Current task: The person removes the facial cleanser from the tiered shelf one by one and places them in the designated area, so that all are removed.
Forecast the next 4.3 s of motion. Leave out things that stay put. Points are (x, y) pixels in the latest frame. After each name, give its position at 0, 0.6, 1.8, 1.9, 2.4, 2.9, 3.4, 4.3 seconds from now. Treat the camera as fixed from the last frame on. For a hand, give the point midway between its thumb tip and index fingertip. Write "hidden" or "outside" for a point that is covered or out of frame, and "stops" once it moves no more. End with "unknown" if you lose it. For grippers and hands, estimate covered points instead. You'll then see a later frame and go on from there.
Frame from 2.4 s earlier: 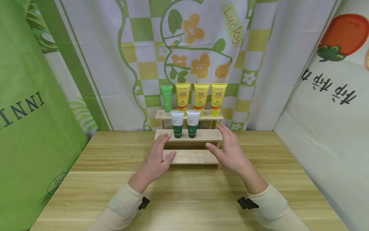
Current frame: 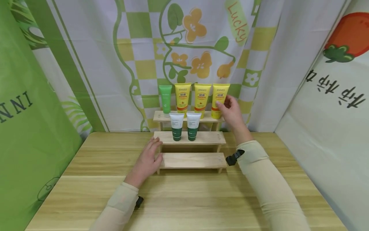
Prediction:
yellow facial cleanser tube: (219, 101) (219, 100) (236, 104) (238, 105) (254, 114) (265, 124) (271, 133) (270, 148)
right hand: (221, 99) (221, 99) (237, 102) (240, 104) (255, 113) (265, 122) (273, 131) (273, 143)

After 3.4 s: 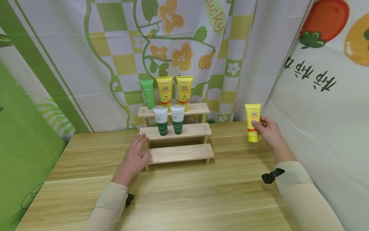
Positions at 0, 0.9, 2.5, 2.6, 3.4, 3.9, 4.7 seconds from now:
yellow facial cleanser tube: (253, 122) (254, 136) (255, 145) stops
right hand: (256, 119) (256, 131) (257, 139) (257, 140) (259, 132) (251, 118) (226, 102)

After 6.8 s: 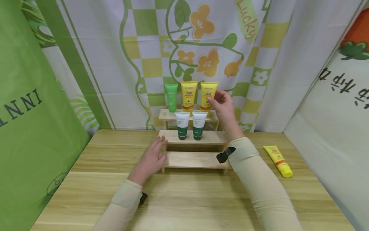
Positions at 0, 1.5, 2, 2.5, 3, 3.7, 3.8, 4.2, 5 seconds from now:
yellow facial cleanser tube: (208, 98) (221, 101) (238, 104) (253, 111) (263, 122) (265, 142) (265, 145) (265, 152) (264, 157)
right hand: (213, 96) (227, 97) (243, 100) (258, 105) (267, 116) (269, 134) (268, 136) (268, 143) (266, 149)

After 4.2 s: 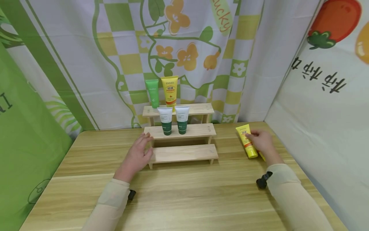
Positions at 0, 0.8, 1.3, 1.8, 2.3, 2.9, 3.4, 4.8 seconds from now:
right hand: (250, 133) (248, 139) (251, 136) (253, 130) (240, 120) (208, 103) (191, 95) (175, 89)

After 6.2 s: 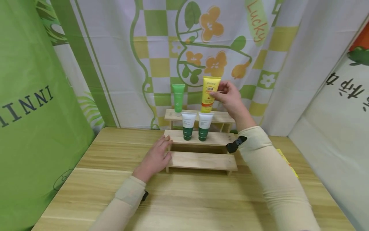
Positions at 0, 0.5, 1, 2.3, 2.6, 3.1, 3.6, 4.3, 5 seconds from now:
yellow facial cleanser tube: (209, 94) (221, 96) (237, 101) (267, 113) (264, 120) (259, 132) (254, 144) (252, 155) (257, 160)
right hand: (215, 90) (227, 91) (243, 95) (272, 106) (269, 113) (264, 125) (259, 135) (255, 145) (258, 149)

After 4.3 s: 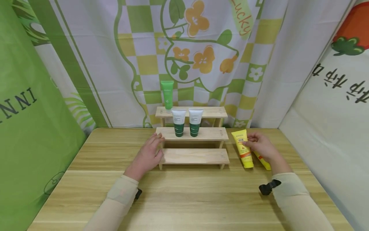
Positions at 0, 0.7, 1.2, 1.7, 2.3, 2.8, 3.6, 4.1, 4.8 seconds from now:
yellow facial cleanser tube: (243, 148) (249, 153) (249, 155) (249, 156) (250, 157) (250, 157) hidden hidden hidden
right hand: (246, 139) (249, 143) (248, 145) (251, 144) (252, 135) (246, 122) (211, 96) (189, 90) (175, 90)

